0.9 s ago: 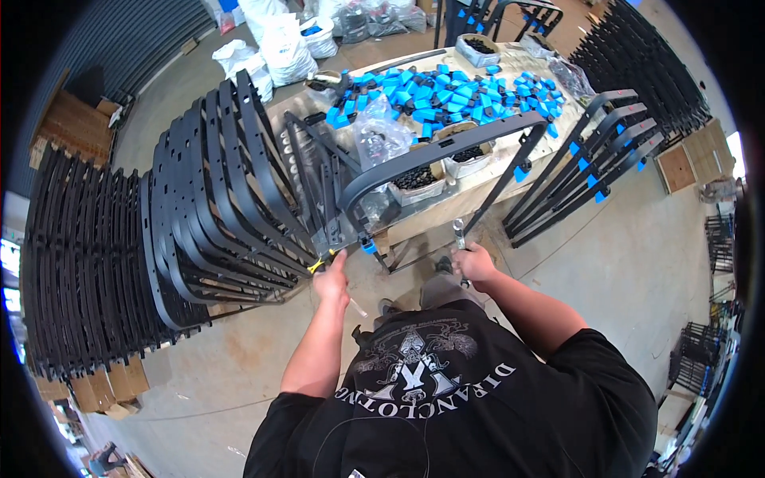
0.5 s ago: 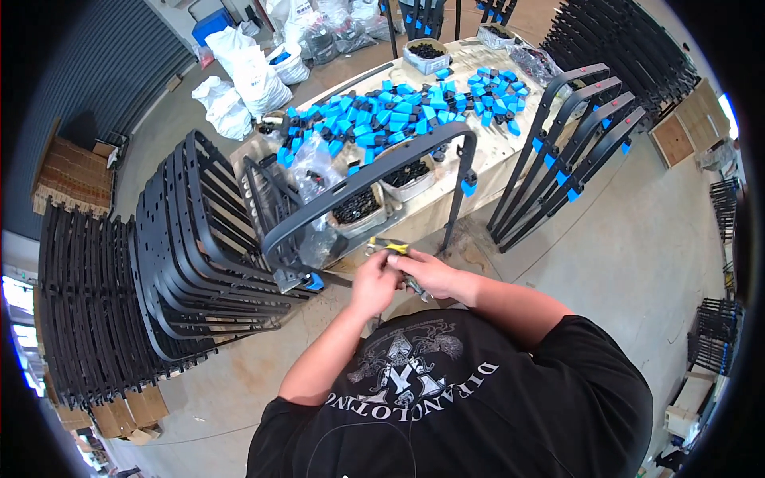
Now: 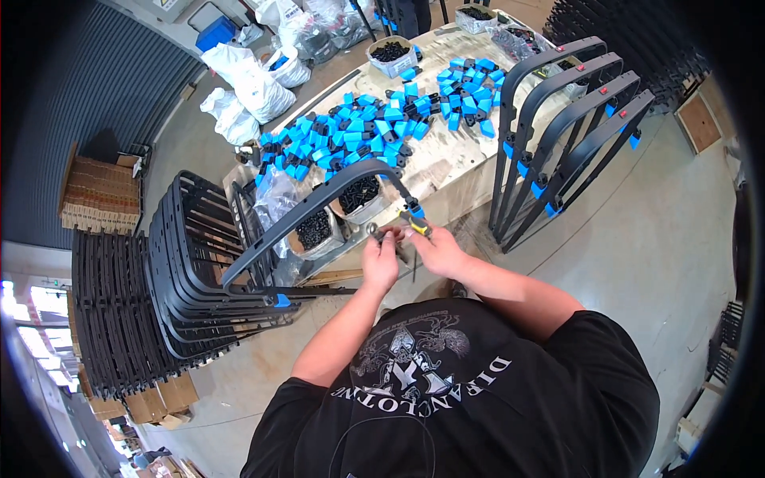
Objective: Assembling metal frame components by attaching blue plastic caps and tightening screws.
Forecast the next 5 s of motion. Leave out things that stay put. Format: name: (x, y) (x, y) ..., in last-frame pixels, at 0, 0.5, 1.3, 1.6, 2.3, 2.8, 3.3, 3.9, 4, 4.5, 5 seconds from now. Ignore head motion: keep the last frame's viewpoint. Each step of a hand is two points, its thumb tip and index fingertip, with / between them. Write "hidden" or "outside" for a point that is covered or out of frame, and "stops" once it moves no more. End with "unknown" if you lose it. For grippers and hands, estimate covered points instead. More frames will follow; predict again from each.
yellow and black T-handle hex key: (416, 226) (443, 186) (441, 194) (443, 197) (441, 189) (434, 188) (439, 188) (439, 189) (440, 189) (440, 193) (432, 194)
silver ratchet wrench: (379, 241) (403, 250) (394, 230) (415, 247) (423, 239) (423, 249) (427, 247) (426, 245) (426, 242) (425, 241) (369, 251)
left hand: (392, 234)/(396, 232) (407, 222)/(400, 214) (410, 216)/(418, 222) (422, 228)/(423, 233) (423, 226)/(425, 230) (425, 231)/(420, 229) (427, 233)/(423, 236) (428, 232)/(421, 236) (427, 230)/(423, 237) (430, 232)/(417, 232) (377, 245)/(372, 241)
right hand: (412, 233)/(406, 226) (433, 187)/(432, 192) (433, 183)/(437, 197) (434, 181)/(434, 196) (424, 193)/(438, 199) (421, 195)/(438, 201) (421, 197)/(440, 197) (421, 197)/(439, 194) (421, 199)/(441, 194) (440, 223)/(452, 225) (425, 206)/(431, 183)

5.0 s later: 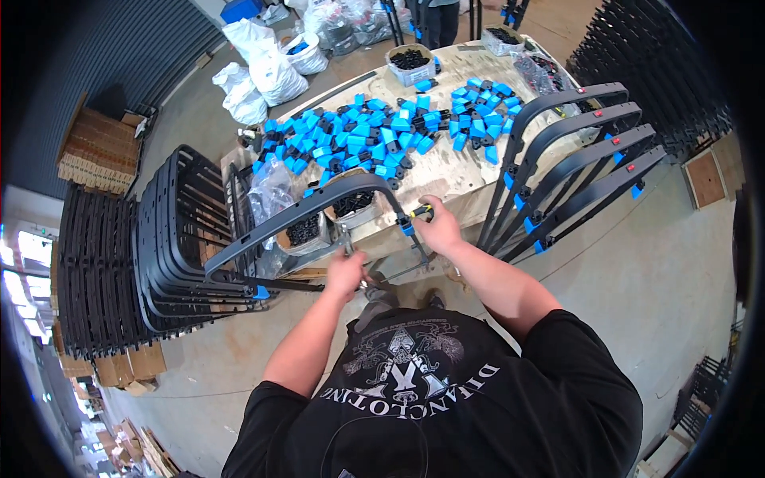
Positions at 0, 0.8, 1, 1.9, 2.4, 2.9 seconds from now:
black U-shaped metal frame with blue caps: (299, 210) (299, 210) (299, 210) (305, 233) (289, 237) (313, 243)
yellow and black T-handle hex key: (424, 213) (287, 219) stops
silver ratchet wrench: (354, 257) (316, 237) (305, 239) stops
left hand: (363, 254)/(358, 248) (298, 309)/(299, 305) (287, 315)/(286, 312) (276, 298)/(272, 307) (265, 295)/(263, 303) (284, 301)/(275, 295)
right hand: (416, 223)/(426, 201) (311, 237)/(318, 231) (325, 251)/(333, 238) (410, 241)/(430, 240) (394, 232)/(408, 240) (414, 243)/(427, 221)

